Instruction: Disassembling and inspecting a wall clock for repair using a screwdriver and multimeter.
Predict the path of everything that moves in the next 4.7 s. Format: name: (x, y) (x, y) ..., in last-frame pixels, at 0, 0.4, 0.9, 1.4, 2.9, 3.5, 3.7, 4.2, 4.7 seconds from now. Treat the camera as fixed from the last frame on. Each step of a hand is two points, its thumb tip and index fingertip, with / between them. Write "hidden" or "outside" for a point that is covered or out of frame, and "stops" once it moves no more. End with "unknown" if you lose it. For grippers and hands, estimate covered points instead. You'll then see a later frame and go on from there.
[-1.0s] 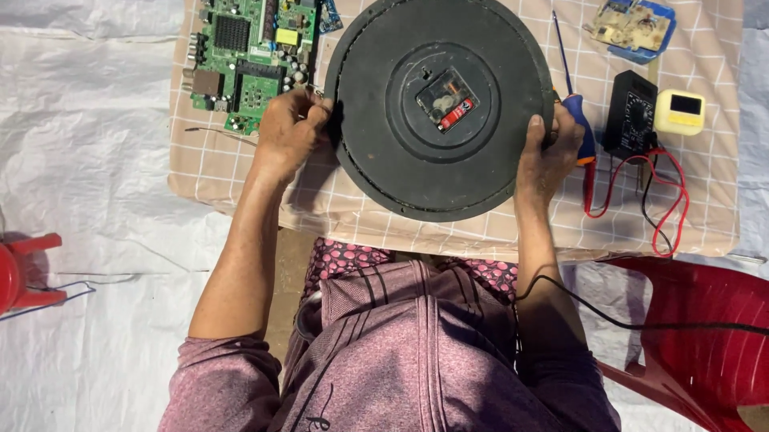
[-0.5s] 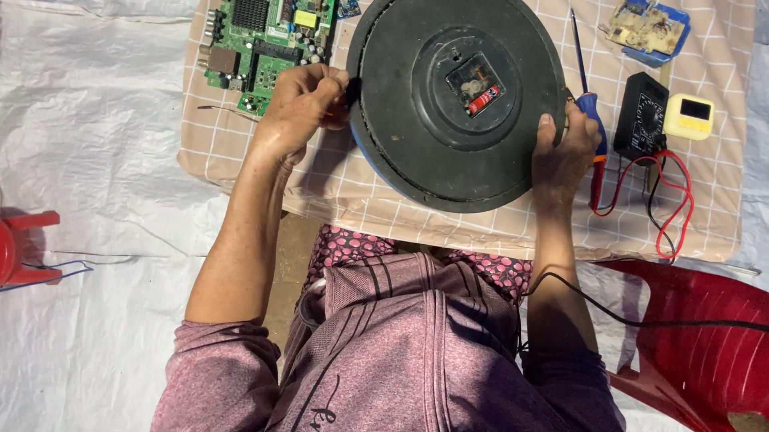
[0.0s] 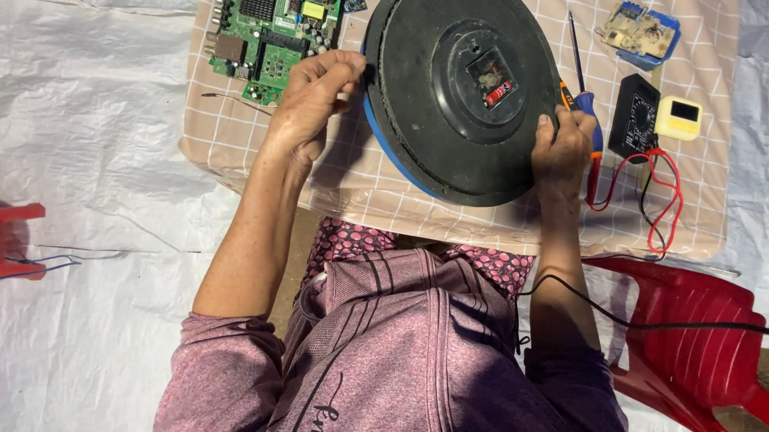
round black wall clock with blue rim: (464, 89) (462, 85) (452, 89) (447, 91) (466, 80) (469, 78) (461, 78) (452, 78) (455, 74)
left hand: (360, 67)/(364, 68) (366, 100)/(373, 61) (379, 101)/(389, 57) (374, 112)/(383, 62) (368, 103)/(367, 67) (347, 98)/(337, 44) (343, 89)/(335, 48) (358, 78)/(347, 44) (395, 95)/(372, 41)
right hand: (545, 118)/(558, 106) (544, 115)/(559, 102) (409, 135)/(427, 109) (393, 134)/(408, 120) (556, 150)/(553, 143) (551, 140)/(545, 145) (541, 140)/(544, 145) (537, 134)/(525, 150) (545, 134)/(541, 140)

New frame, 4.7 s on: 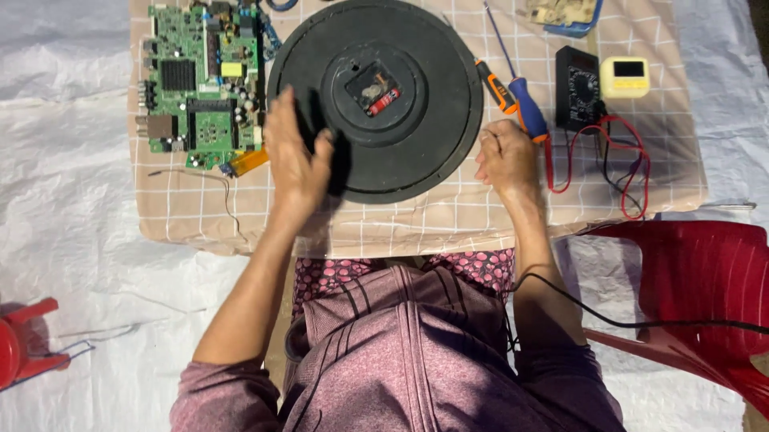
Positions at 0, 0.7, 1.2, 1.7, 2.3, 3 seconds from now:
round black wall clock with blue rim: (375, 101) (372, 103) (372, 99) (367, 106) (355, 105) (355, 105)
left hand: (323, 136)/(285, 93) (336, 174)/(270, 142) (317, 164)/(271, 148) (310, 165)/(298, 157) (293, 147)/(271, 133) (291, 158)/(259, 160)
right hand: (484, 133)/(482, 139) (468, 112)/(475, 97) (459, 50)/(467, 30) (423, 25)/(434, 25) (430, 37)/(439, 35) (451, 39)/(457, 31)

